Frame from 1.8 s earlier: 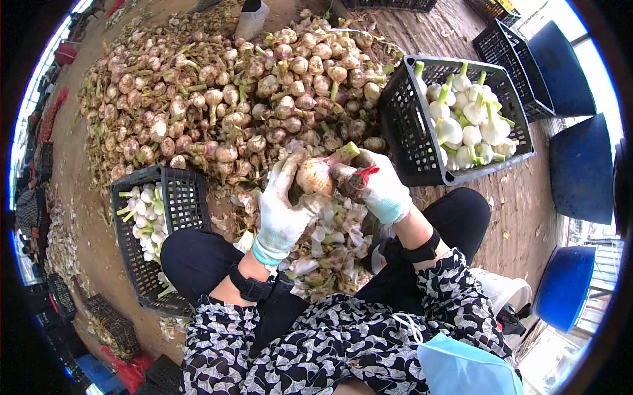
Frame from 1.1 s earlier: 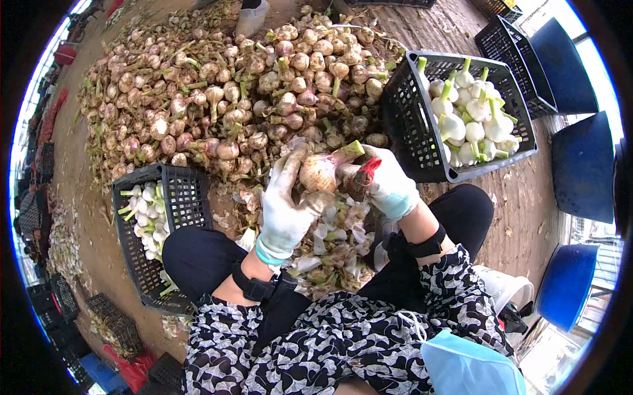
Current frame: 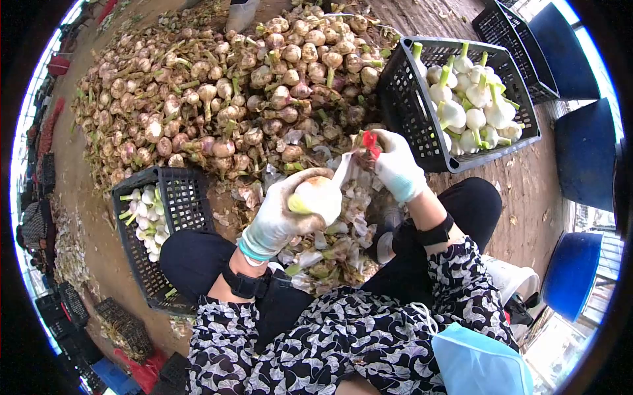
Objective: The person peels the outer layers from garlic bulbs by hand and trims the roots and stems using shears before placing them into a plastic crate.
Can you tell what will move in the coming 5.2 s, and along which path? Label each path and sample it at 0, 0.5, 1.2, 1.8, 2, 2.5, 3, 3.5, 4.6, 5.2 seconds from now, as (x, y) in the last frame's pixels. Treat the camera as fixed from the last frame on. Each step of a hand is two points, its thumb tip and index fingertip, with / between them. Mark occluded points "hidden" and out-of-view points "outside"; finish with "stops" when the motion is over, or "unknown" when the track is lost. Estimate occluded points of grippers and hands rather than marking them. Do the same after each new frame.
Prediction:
small cutting tool with red wrapped handle: (370, 143) (351, 207) (344, 182) (338, 174) (322, 185) (317, 209) (367, 138) (350, 140) (353, 161) (327, 180)
garlic bulb with short green stem: (318, 199) (306, 189) (310, 192) (282, 192) (284, 192) (284, 180) (492, 135) stops
garlic bulb with green stem: (375, 130) (375, 130) (375, 130) (375, 130) (375, 130) (375, 130) (374, 133) (321, 141) (301, 173) (303, 175)
left hand: (327, 222)/(326, 173) (303, 209)/(305, 159) (311, 202)/(310, 167) (255, 162)/(278, 154) (261, 164)/(279, 156) (254, 159)/(273, 155) (277, 144)/(292, 141) (266, 161)/(274, 153) (330, 201)/(284, 142) (265, 174)/(293, 146)
right hand: (362, 152)/(362, 145) (354, 200)/(349, 180) (331, 186)/(336, 172) (331, 183)/(321, 164) (303, 191)/(305, 170) (316, 204)/(319, 191) (373, 148)/(376, 153) (335, 155)/(340, 157) (332, 162)/(319, 145) (324, 172)/(320, 150)

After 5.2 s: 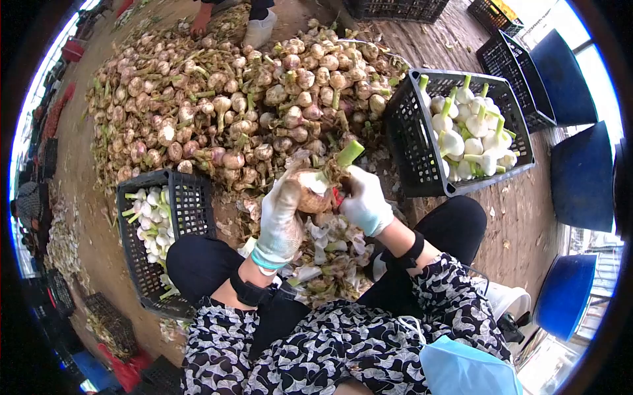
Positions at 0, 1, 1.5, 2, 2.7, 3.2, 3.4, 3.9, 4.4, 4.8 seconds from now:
small cutting tool with red wrapped handle: (336, 197) (368, 182) (382, 164) (348, 185) (357, 173) (358, 172) (358, 193) (341, 161) (350, 110) (387, 157)
garlic bulb with green stem: (314, 192) (315, 191) (318, 181) (318, 203) (298, 202) (307, 197) (298, 194) (474, 134) hidden hidden
garlic bulb with long green stem: hidden (350, 140) (350, 140) (350, 140) (350, 140) (350, 140) (350, 140) (337, 140) (328, 140) (295, 173)
left hand: (287, 186)/(309, 164) (289, 172)/(316, 177) (305, 180)/(315, 158) (321, 216)/(323, 178) (275, 174)/(286, 166) (288, 174)/(299, 175) (277, 171)/(286, 169) (314, 148)/(316, 130) (287, 169)/(292, 163) (315, 190)/(292, 154)
right hand: (334, 190)/(332, 170) (341, 188)/(334, 179) (355, 186)/(349, 183) (349, 184)/(349, 168) (336, 173)/(337, 172) (342, 168)/(342, 157) (338, 199)/(335, 196) (336, 164)/(349, 162) (337, 121)/(335, 125) (351, 164)/(340, 157)

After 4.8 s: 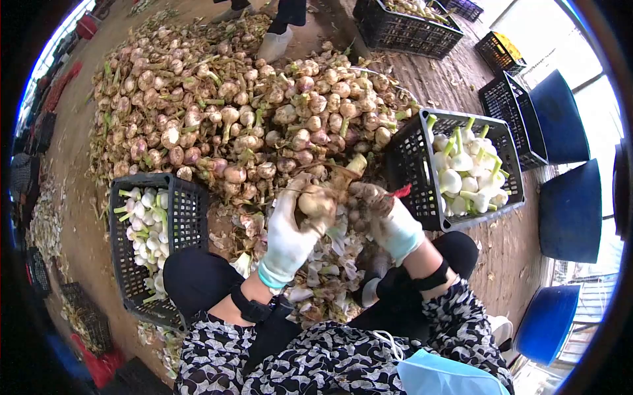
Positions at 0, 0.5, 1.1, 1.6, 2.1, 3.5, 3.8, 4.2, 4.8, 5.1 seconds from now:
small cutting tool with red wrapped handle: (398, 194) (388, 213) (365, 209) (390, 202) (358, 221) (360, 211) (358, 207) (356, 221) (351, 198) (341, 230)
garlic bulb with long green stem: (316, 202) (335, 215) (329, 209) (323, 214) (323, 218) (292, 208) (306, 222) (302, 219) (297, 218) (297, 218)
left hand: (330, 219)/(310, 181) (334, 233)/(329, 190) (321, 201)/(327, 191) (341, 230)/(328, 199) (331, 243)/(326, 195) (274, 181)/(289, 185) (311, 203)/(313, 200) (291, 195)/(300, 196) (280, 192)/(292, 193) (283, 191)/(298, 195)
right hand: (364, 197)/(353, 189) (361, 210)/(355, 194) (348, 206)/(341, 195) (368, 208)/(356, 194) (365, 220)/(364, 208) (351, 215)/(348, 187) (323, 212)/(327, 200) (327, 210)/(334, 205) (341, 205)/(339, 203) (330, 224)/(328, 198)

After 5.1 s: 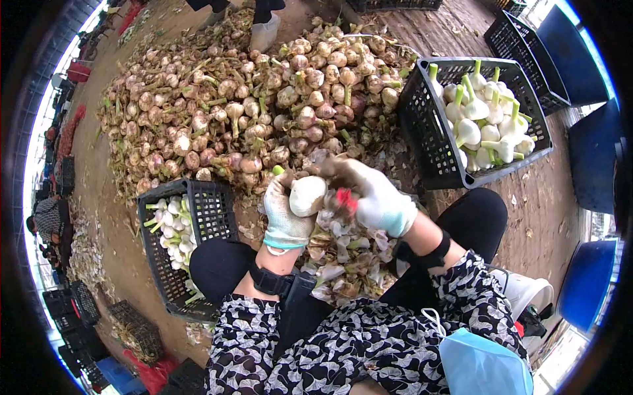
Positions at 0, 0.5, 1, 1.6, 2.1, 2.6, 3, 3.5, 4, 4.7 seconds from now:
small cutting tool with red wrapped handle: (345, 200) (362, 169) (327, 118) (360, 172) (381, 173) (373, 170) (367, 187) (388, 165) (366, 186) (381, 169)
garlic bulb with long green stem: (307, 196) (337, 177) (503, 72) stops
garlic bulb with green stem: hidden hidden hidden (308, 188) (329, 181) (321, 179) (315, 194) (327, 193) (333, 188) (312, 195)
left hand: (283, 171)/(297, 172) (295, 172)/(301, 160) (257, 177)/(264, 163) (275, 168)/(309, 157) (349, 206)/(308, 150) (297, 163)/(327, 161) (342, 207)/(317, 168) (326, 205)/(321, 170) (330, 200)/(324, 167) (279, 164)/(323, 168)
right hand: (332, 196)/(326, 169) (333, 185)/(336, 162) (325, 126)/(334, 124) (348, 171)/(335, 139) (346, 169)/(344, 152) (348, 182)/(340, 167) (356, 184)/(349, 176) (352, 175)/(352, 172) (347, 187)/(354, 178) (347, 181)/(337, 162)

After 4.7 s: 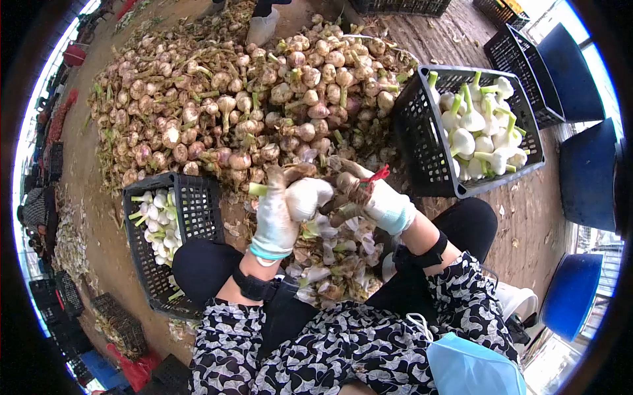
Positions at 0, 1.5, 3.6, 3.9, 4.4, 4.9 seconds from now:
small cutting tool with red wrapped handle: (376, 176) (370, 214) (415, 145) (375, 193) (363, 201) (358, 196)
pink-streaked garlic bulb with green stem: hidden hidden (333, 218) (323, 210) (327, 215) (332, 213)
left hand: (272, 165)/(317, 171) (277, 181)/(283, 173) (318, 233)/(339, 186) (334, 232)/(322, 182) (334, 234)/(330, 189) (333, 228)/(338, 194)
right hand: (342, 186)/(331, 165) (376, 209)/(383, 199) (390, 153)/(383, 149) (364, 200)/(359, 193) (335, 201)/(345, 200) (358, 194)/(360, 186)

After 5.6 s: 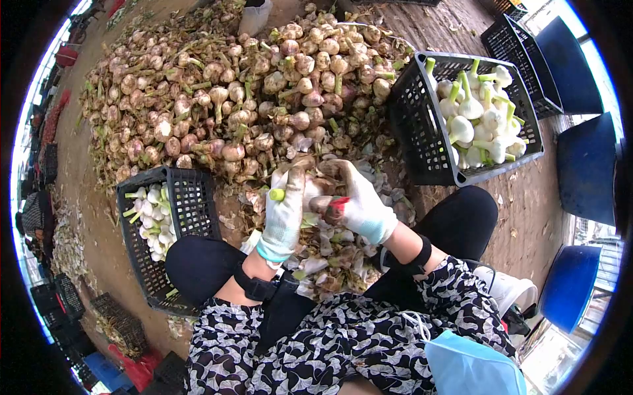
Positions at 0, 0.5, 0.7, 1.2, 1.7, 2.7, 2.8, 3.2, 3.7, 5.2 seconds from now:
small cutting tool with red wrapped handle: (338, 205) (350, 184) (361, 182) (368, 182) (361, 169) (326, 207) (332, 228) (339, 207) (356, 190) (293, 190)
pink-streaked garlic bulb with green stem: (309, 194) (308, 199) (307, 204) (304, 209) (318, 213) (297, 193) (284, 183) (304, 193) (321, 193) hidden
left hand: (294, 173)/(306, 169) (286, 175)/(287, 153) (284, 180)/(285, 156) (302, 206)/(293, 159) (308, 203)/(305, 166) (265, 166)/(292, 167) (250, 164)/(276, 161) (273, 169)/(299, 168) (285, 163)/(307, 170) (227, 189)/(238, 171)
right hand: (317, 195)/(327, 164) (322, 192)/(328, 182) (335, 191)/(338, 183) (337, 183)/(339, 183) (366, 174)/(368, 168) (320, 202)/(328, 184) (320, 213)/(325, 196) (328, 204)/(331, 189) (338, 197)/(339, 191) (303, 184)/(305, 164)

